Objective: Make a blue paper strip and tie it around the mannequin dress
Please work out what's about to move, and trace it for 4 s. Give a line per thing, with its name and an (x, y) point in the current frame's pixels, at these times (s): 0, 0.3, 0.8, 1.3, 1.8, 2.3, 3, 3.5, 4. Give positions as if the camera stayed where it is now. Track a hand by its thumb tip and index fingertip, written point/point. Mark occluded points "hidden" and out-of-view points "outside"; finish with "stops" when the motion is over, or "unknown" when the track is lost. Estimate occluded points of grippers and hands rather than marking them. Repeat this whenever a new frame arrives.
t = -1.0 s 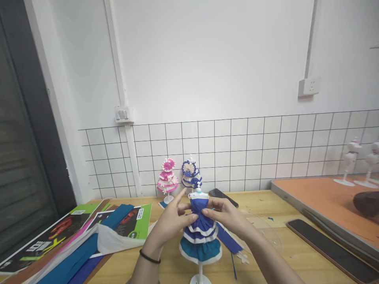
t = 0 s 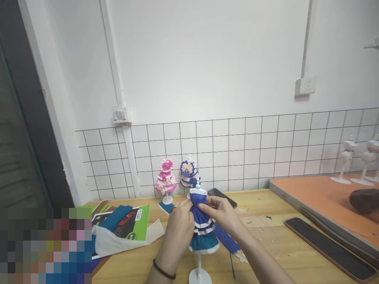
mannequin in blue and teal tiered dress: (202, 228) (201, 227) (196, 227) (201, 232) (197, 232) (196, 234) stops
left hand: (188, 212)/(199, 204) (190, 208)/(200, 207) (195, 211)/(199, 201) (198, 217)/(206, 204) (197, 212)/(204, 207) (193, 213)/(202, 206) (199, 215)/(204, 208) (199, 219)/(203, 207) (199, 218)/(202, 206)
right hand: (199, 204)/(197, 204) (198, 203)/(197, 204) (199, 205)/(192, 208) (198, 210)/(202, 211) (199, 213)/(198, 216) (195, 214)/(197, 215) (197, 213)/(202, 217) (199, 214)/(202, 215) (202, 209)/(201, 214)

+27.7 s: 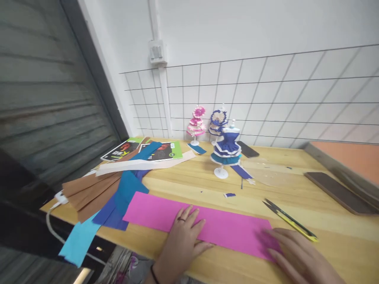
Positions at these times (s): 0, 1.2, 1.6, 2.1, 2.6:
wide pink paper strip: (200, 223) (188, 220) stops
left hand: (214, 247)/(207, 223) (197, 231)/(200, 236) (196, 230)/(196, 236) (197, 227)/(193, 234) (196, 227)/(193, 233)
right hand: (274, 259)/(263, 237) (267, 244)/(265, 258) (266, 246)/(270, 261) (269, 242)/(276, 261) (270, 242)/(277, 260)

